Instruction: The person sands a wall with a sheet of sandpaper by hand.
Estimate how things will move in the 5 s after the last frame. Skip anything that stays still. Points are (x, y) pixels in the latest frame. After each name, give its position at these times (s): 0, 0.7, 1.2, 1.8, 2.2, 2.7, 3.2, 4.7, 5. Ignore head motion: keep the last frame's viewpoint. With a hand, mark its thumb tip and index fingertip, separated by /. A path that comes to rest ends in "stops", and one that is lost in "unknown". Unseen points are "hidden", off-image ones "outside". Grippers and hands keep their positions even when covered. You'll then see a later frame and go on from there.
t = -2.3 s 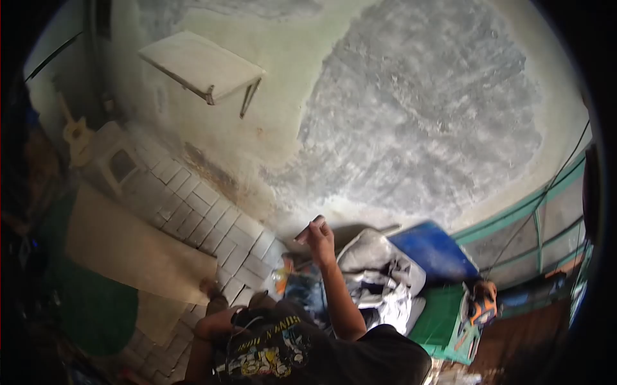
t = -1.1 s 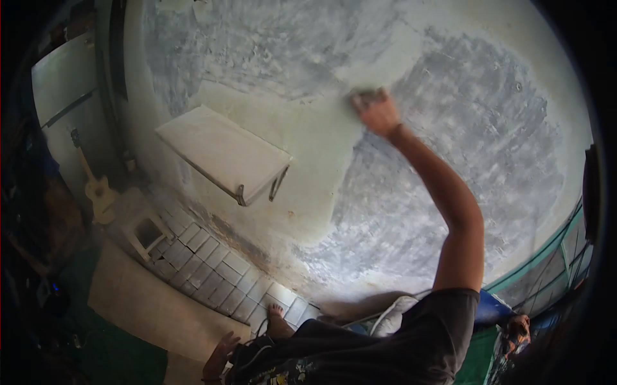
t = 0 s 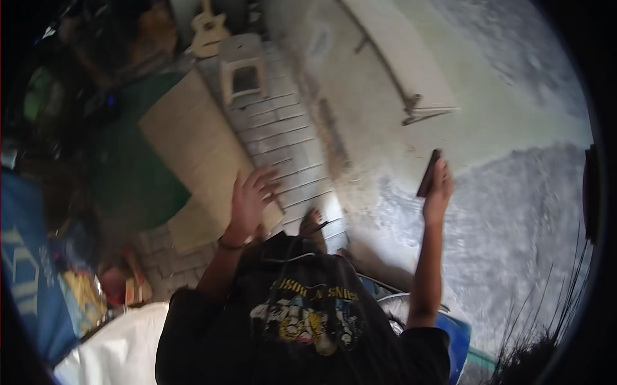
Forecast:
sheet of sandpaper: (429, 173) (307, 226) (304, 230) (310, 235) (299, 240) (296, 246) (298, 241) (273, 221) (275, 223)
left hand: (240, 174)/(269, 168) (260, 144)/(247, 131) (274, 152)/(249, 134) (285, 156)/(259, 136) (287, 159)/(264, 138) (285, 162)/(263, 142) (295, 173)/(280, 155) (256, 244)/(251, 227) (251, 240)/(251, 228)
right hand: (438, 161)/(428, 165) (316, 208)/(302, 223) (317, 212)/(296, 217) (322, 222)/(306, 231) (310, 224)/(301, 238) (299, 233)/(300, 249) (308, 226)/(303, 241) (280, 245)/(274, 221) (281, 247)/(273, 222)

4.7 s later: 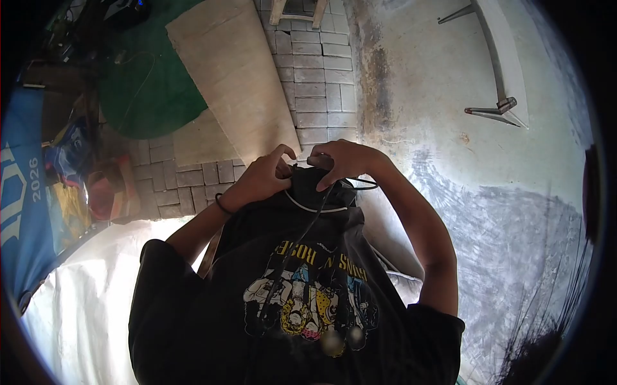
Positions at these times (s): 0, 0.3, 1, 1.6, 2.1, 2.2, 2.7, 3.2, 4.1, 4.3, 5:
sheet of sandpaper: (320, 162) (323, 164) (319, 163) (360, 146) (346, 160) (341, 163) (327, 178) (353, 164) (346, 178) (347, 180) (365, 162)
left hand: (292, 184)/(290, 161) (288, 177)/(289, 162) (292, 167)/(290, 152) (311, 181)/(306, 177) (307, 184)/(305, 177) (308, 180)/(305, 175) (303, 179)/(303, 175) (295, 197)/(298, 184) (307, 204)/(313, 180) (313, 205)/(323, 184) (327, 206)/(337, 177)
right hand: (322, 192)/(320, 162) (323, 195)/(318, 162) (321, 196)/(310, 159) (349, 177)/(347, 141) (341, 187)/(340, 150) (340, 190)/(337, 153) (334, 198)/(331, 167) (341, 192)/(352, 168) (342, 199)/(347, 173) (346, 201)/(347, 175) (346, 175)/(351, 154)

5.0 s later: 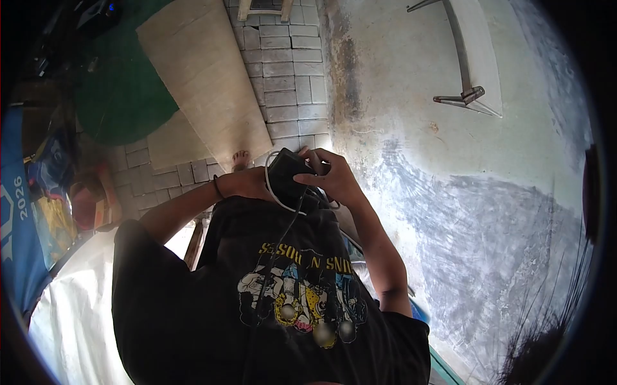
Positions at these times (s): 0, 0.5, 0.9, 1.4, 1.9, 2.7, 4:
sheet of sandpaper: (316, 163) (312, 154) (313, 156) (357, 187) (324, 194) (295, 203) (390, 224)
left hand: (282, 207)/(293, 177) (279, 199)/(281, 185) (282, 201)/(281, 177) (314, 218)/(305, 194) (275, 195)/(268, 186) (284, 186)/(280, 181) (282, 145)/(275, 158)
right hand: (297, 177)/(302, 155) (287, 165)/(295, 144) (286, 165)/(295, 144) (334, 196)/(344, 174) (314, 208)/(317, 186) (300, 212)/(303, 204) (399, 223)/(402, 204)

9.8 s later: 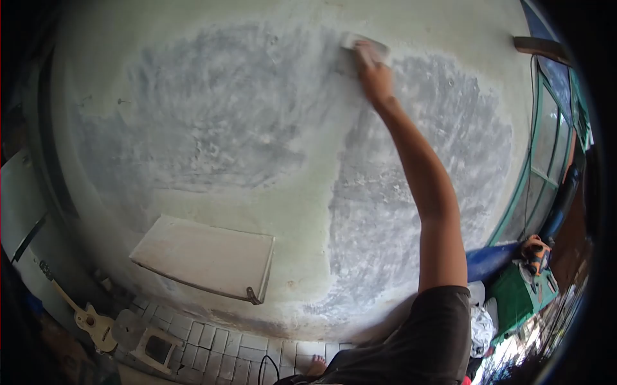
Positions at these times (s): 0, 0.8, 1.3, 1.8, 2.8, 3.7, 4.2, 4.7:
sheet of sandpaper: hidden hidden hidden (360, 62) (323, 122) (339, 120) (347, 93) (350, 79)

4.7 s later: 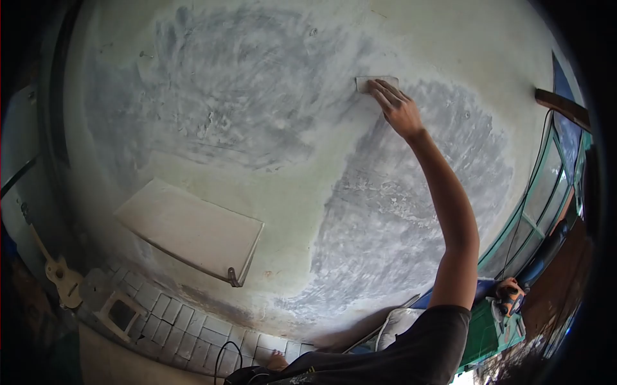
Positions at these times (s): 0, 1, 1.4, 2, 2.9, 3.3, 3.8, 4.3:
sheet of sandpaper: (377, 86) (361, 117) (366, 95) (384, 71) (336, 157) (333, 156) (334, 158) hidden
right hand: (382, 101)/(372, 90) (368, 117)/(360, 108) (375, 104)/(365, 92) (376, 93)/(374, 77) (342, 168)/(332, 155) (339, 165)/(332, 156) (342, 174)/(329, 166) (349, 158)/(340, 143)

